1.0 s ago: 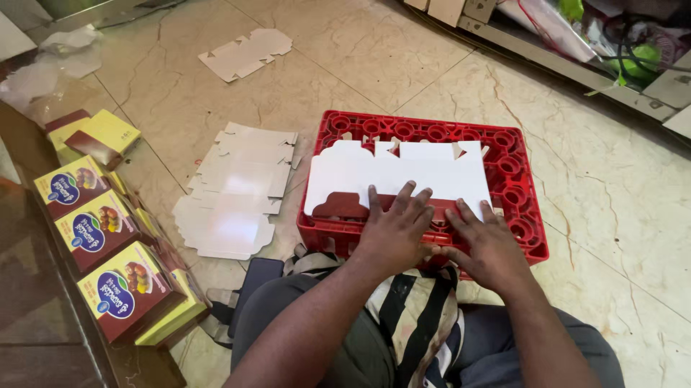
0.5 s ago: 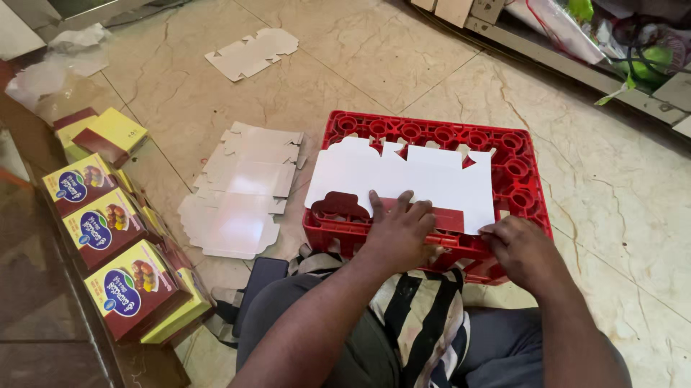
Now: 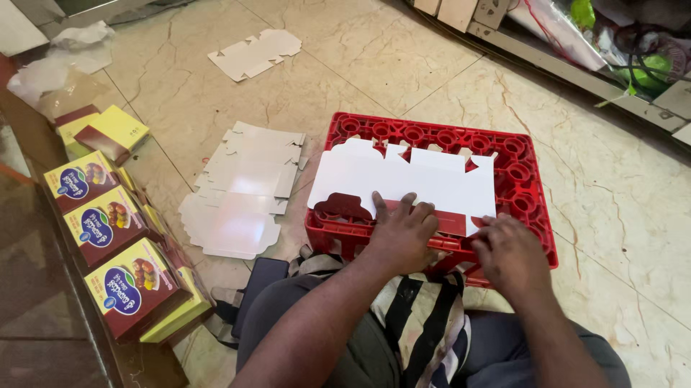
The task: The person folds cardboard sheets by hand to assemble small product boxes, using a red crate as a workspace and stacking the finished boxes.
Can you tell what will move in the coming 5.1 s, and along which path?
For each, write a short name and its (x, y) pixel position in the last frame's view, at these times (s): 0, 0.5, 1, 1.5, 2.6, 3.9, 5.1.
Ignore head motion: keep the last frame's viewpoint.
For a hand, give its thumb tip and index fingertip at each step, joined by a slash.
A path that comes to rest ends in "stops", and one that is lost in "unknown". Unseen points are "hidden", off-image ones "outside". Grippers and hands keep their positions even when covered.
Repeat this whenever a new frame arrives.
white and maroon cardboard box blank: (405, 189) (403, 189) (405, 186) (407, 195) (411, 181) (427, 170) (492, 216)
left hand: (436, 257)/(430, 223) (430, 254)/(430, 217) (434, 250)/(429, 222) (430, 241)/(430, 242) (465, 258)/(454, 209) (372, 182)/(364, 175) (405, 241)/(409, 235)
right hand: (471, 244)/(483, 229) (460, 272)/(471, 228) (480, 245)/(484, 226) (461, 256)/(479, 260) (475, 253)/(477, 242) (437, 263)/(442, 239) (456, 271)/(455, 220)

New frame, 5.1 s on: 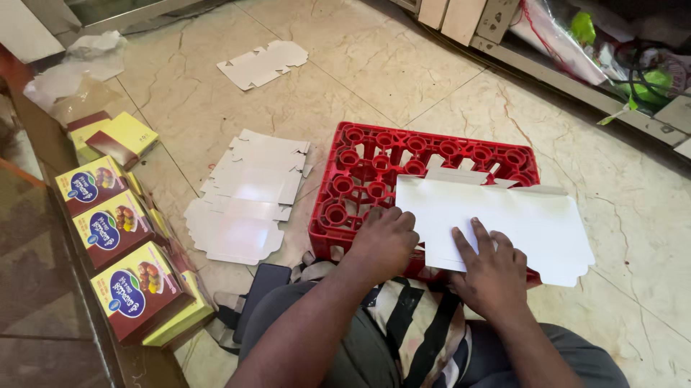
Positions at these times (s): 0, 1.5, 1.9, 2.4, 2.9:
left hand: (406, 248)/(410, 243) (420, 244)/(416, 242) (420, 243)/(416, 240) (401, 250)/(403, 235) (403, 248)/(398, 235)
right hand: (456, 279)/(455, 228) (471, 276)/(462, 236) (471, 271)/(463, 243) (458, 261)/(447, 246) (441, 241)/(450, 217)

